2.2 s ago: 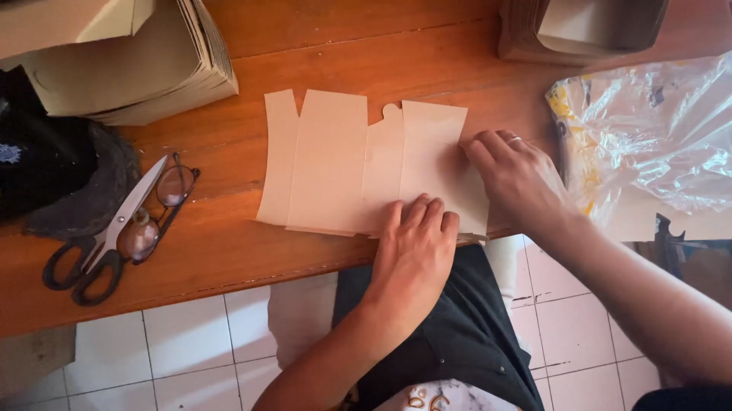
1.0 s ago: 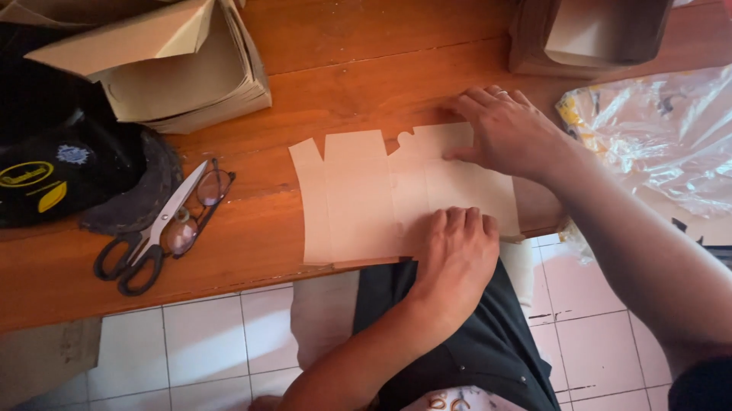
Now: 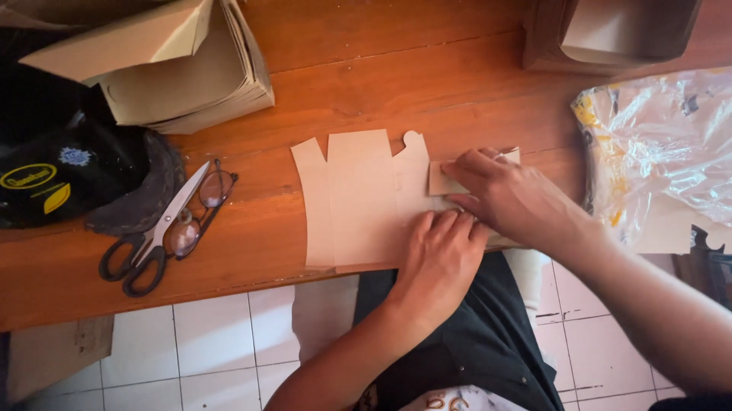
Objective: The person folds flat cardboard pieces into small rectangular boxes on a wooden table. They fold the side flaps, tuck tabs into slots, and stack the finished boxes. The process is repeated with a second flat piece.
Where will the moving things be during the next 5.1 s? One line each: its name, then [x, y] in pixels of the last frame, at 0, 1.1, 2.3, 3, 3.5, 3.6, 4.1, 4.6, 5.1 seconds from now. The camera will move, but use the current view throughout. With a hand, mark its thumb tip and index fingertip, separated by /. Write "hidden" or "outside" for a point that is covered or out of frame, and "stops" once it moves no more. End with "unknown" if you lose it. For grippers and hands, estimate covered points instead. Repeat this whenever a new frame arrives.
left hand: [480, 240]/[476, 237] [476, 250]/[447, 183] [454, 243]/[439, 204] [418, 238]/[390, 170] [381, 203]/[378, 162] [368, 192]/[356, 139] [365, 170]/[351, 129] [366, 170]/[359, 137] [373, 204]/[369, 179]
right hand: [452, 199]/[460, 183] [423, 150]/[423, 129] [411, 167]/[417, 159] [400, 212]/[405, 184] [446, 168]/[447, 176] [444, 167]/[441, 171] [402, 170]/[422, 157] [386, 158]/[390, 135] [381, 204]/[384, 172]

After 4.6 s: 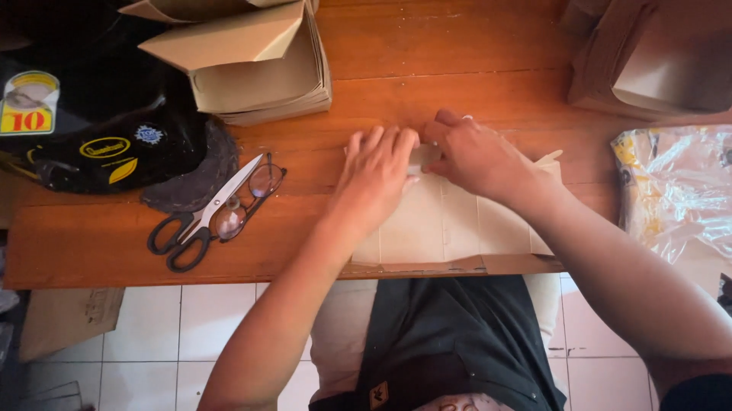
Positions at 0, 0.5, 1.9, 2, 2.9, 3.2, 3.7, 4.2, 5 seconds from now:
brown cardboard box blank: [451, 212] [452, 227] [450, 229] [450, 228] [473, 159] [468, 165] [459, 176] [457, 167] [463, 174]
left hand: [412, 180]/[413, 149] [415, 212]/[414, 189] [377, 200]/[368, 162] [377, 201]/[368, 170] [413, 260]/[445, 233] [392, 228]/[412, 217] [394, 249]/[418, 235] [422, 221]/[396, 211] [415, 235]/[405, 228]
right hand: [432, 171]/[438, 150] [423, 213]/[429, 184] [422, 218]/[411, 183] [433, 217]/[420, 169] [507, 214]/[530, 151] [519, 218]/[531, 187] [510, 262]/[502, 239] [490, 229]/[512, 228] [496, 260]/[500, 241]

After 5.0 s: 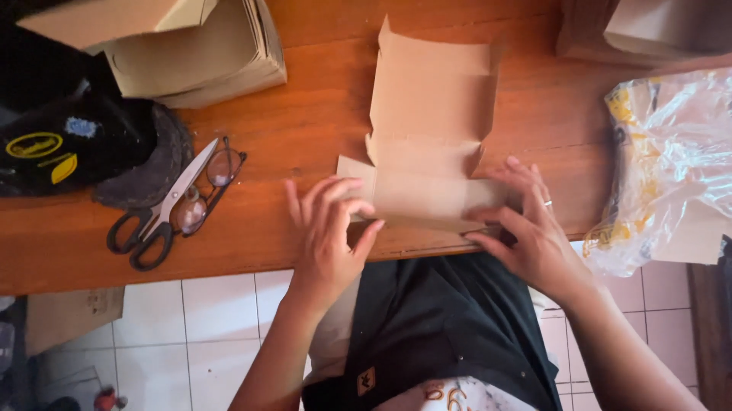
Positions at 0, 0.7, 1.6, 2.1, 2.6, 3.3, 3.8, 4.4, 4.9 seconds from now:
brown cardboard box blank: [429, 148] [436, 169] [446, 133] [439, 131] [442, 141] [439, 200] [429, 118] [433, 121] [427, 183]
left hand: [379, 219]/[367, 214] [352, 226]/[370, 203] [406, 182]/[377, 185] [438, 178]/[372, 123] [381, 200]/[369, 209] [363, 189]/[389, 185] [413, 151]/[339, 112] [381, 165]/[339, 122] [334, 184]/[344, 211]
right hand: [469, 239]/[473, 219] [478, 283]/[471, 209] [484, 179]/[520, 198] [454, 182]/[560, 107] [523, 199]/[539, 209] [512, 192]/[480, 182] [464, 154]/[553, 94] [484, 165]/[528, 120] [496, 201]/[503, 204]

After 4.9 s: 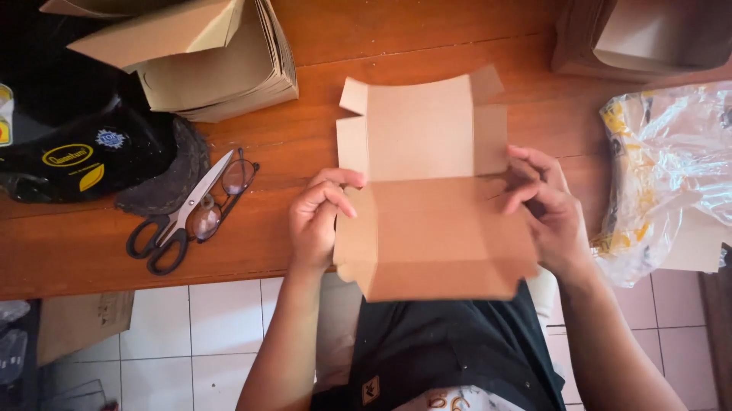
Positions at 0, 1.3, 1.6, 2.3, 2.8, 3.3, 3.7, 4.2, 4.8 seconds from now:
brown cardboard box blank: [430, 192] [424, 213] [426, 214] [457, 171] [443, 164] [450, 140] [419, 164] [387, 163] [368, 169]
left hand: [342, 193]/[352, 218] [398, 182]/[414, 136] [393, 167]/[392, 123] [427, 176]/[401, 112] [526, 250]/[493, 190] [464, 243]/[461, 208] [436, 229]/[434, 229] [421, 211]/[427, 195] [396, 208]/[399, 203]
right hand: [497, 209]/[504, 213] [435, 160]/[430, 122] [447, 155]/[435, 114] [511, 130]/[530, 134] [516, 131]/[532, 137] [528, 152]/[545, 160] [464, 195]/[473, 153] [448, 213]/[441, 194] [440, 225]/[414, 207]

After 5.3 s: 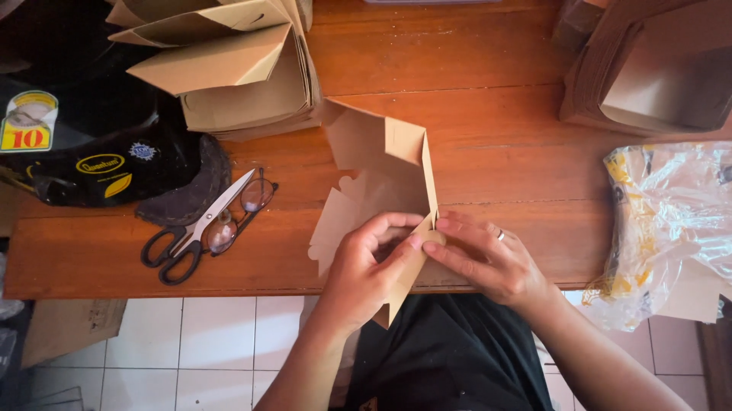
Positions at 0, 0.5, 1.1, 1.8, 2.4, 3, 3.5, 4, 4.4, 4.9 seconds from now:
brown cardboard box blank: [383, 200] [390, 205] [396, 192] [398, 229] [420, 203] [419, 209] [413, 213] [410, 211] [405, 209] [404, 209]
left hand: [420, 237]/[425, 221] [429, 239]/[441, 225] [423, 233]/[429, 213] [441, 239]/[431, 207] [461, 242]/[471, 233] [469, 246]/[459, 235] [459, 243]/[456, 229] [468, 252]/[448, 244] [458, 243]/[442, 236] [457, 240]/[441, 231]
right hand: [447, 250]/[430, 253] [439, 241]/[453, 223] [460, 243]/[448, 226] [461, 230]/[461, 218] [481, 243]/[492, 239] [483, 236]/[507, 245] [482, 243]/[500, 235] [482, 237]/[497, 230] [476, 236]/[486, 228] [465, 245]/[466, 229]

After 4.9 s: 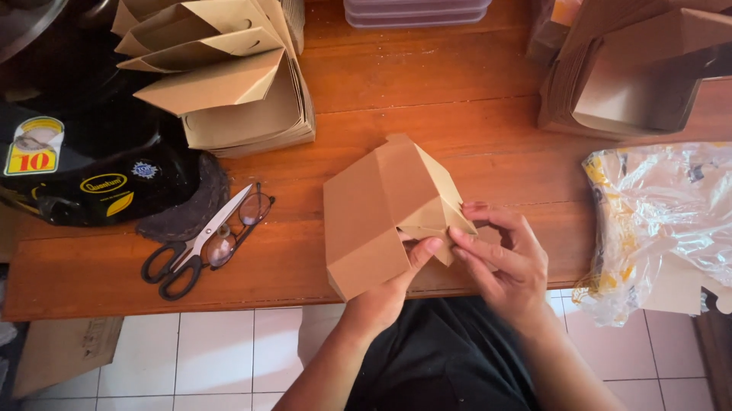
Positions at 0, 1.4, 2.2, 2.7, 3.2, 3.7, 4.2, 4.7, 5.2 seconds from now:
brown cardboard box blank: [393, 215] [451, 257] [423, 175] [427, 182] [416, 184] [420, 186] [387, 192] [390, 199] [397, 202]
left hand: [444, 241]/[429, 234] [435, 222]/[420, 195] [457, 231]/[458, 214] [460, 239]/[457, 223] [454, 236]/[459, 222] [459, 232]/[456, 233] [461, 232]/[465, 228] [449, 226]/[445, 218] [448, 231]/[445, 227]
right hand: [453, 246]/[452, 231] [477, 221]/[468, 190] [462, 245]/[484, 232] [479, 225]/[499, 223] [482, 228]/[475, 216] [473, 222]/[478, 214] [455, 226]/[487, 189] [491, 198]/[478, 191] [458, 223]/[460, 194]

